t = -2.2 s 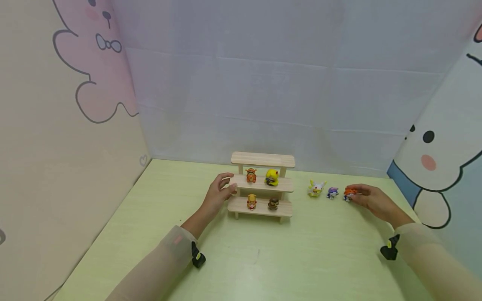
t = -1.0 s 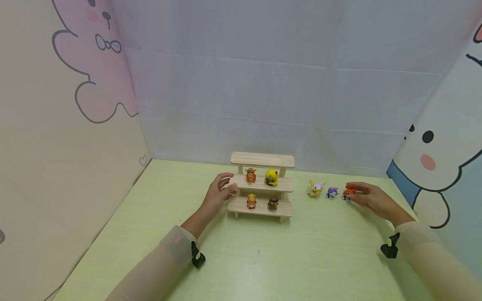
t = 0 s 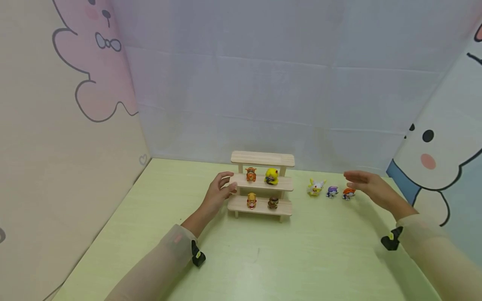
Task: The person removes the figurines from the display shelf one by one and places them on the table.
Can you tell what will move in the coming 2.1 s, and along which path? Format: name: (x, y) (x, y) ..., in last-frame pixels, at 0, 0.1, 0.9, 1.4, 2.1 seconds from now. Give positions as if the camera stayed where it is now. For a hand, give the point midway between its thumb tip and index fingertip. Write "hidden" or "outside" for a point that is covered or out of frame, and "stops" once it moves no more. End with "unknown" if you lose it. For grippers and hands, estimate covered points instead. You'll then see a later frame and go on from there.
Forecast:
right hand: (344, 177) (342, 177) (318, 175) (303, 177) (285, 177)

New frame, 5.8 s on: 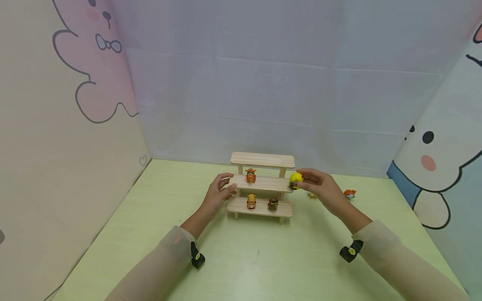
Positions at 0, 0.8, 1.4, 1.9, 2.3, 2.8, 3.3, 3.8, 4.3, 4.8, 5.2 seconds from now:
round yellow figurine: (296, 180) (311, 186) (314, 196) (316, 202) (317, 205) stops
right hand: (296, 177) (312, 184) (315, 194) (317, 199) (318, 202) (318, 204) (320, 201) (321, 191) (307, 183) (285, 179) (273, 178)

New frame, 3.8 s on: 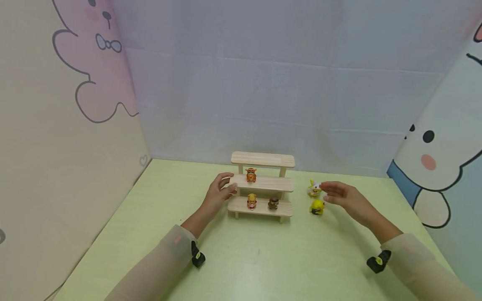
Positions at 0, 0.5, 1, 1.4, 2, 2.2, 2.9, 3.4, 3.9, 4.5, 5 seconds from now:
orange tiger figurine: (251, 175) (251, 175) (251, 175) (251, 175) (251, 175) (251, 175) (251, 174) (252, 176) (258, 176) (270, 177) (283, 178)
right hand: (321, 191) (308, 182) (286, 178) (273, 177) (261, 176) (257, 175) (247, 174) (248, 175) (256, 175) (267, 176) (280, 176)

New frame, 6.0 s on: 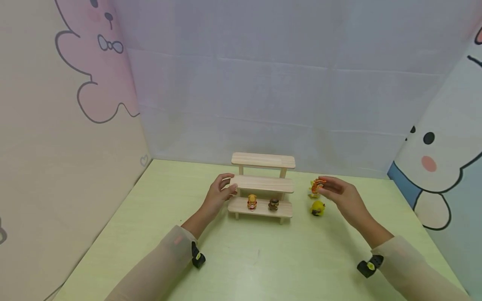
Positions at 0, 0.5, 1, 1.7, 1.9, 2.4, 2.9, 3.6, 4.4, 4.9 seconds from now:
orange tiger figurine: (318, 186) (333, 194) (338, 205) (336, 210) (336, 210) (336, 210) (336, 211) (336, 211) (336, 211) hidden
right hand: (317, 183) (334, 191) (337, 202) (335, 208) (334, 209) (334, 208) (339, 202) (337, 191) (324, 187) (308, 194)

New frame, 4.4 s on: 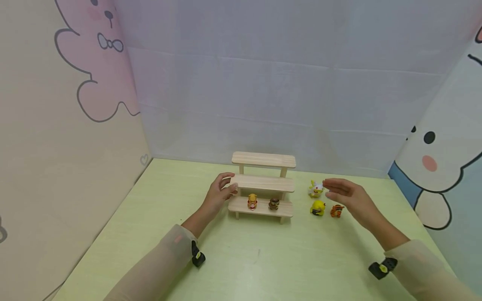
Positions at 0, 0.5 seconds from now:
right hand: (324, 187) (309, 193)

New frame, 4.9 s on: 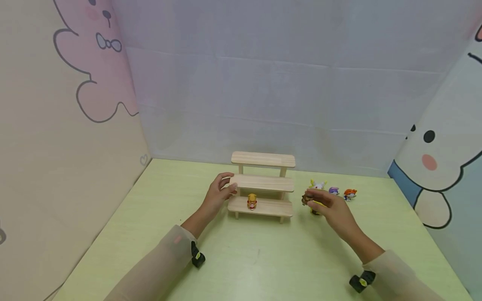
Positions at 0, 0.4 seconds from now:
dark brown figurine: (307, 199) (319, 198)
right hand: (305, 196) (318, 196)

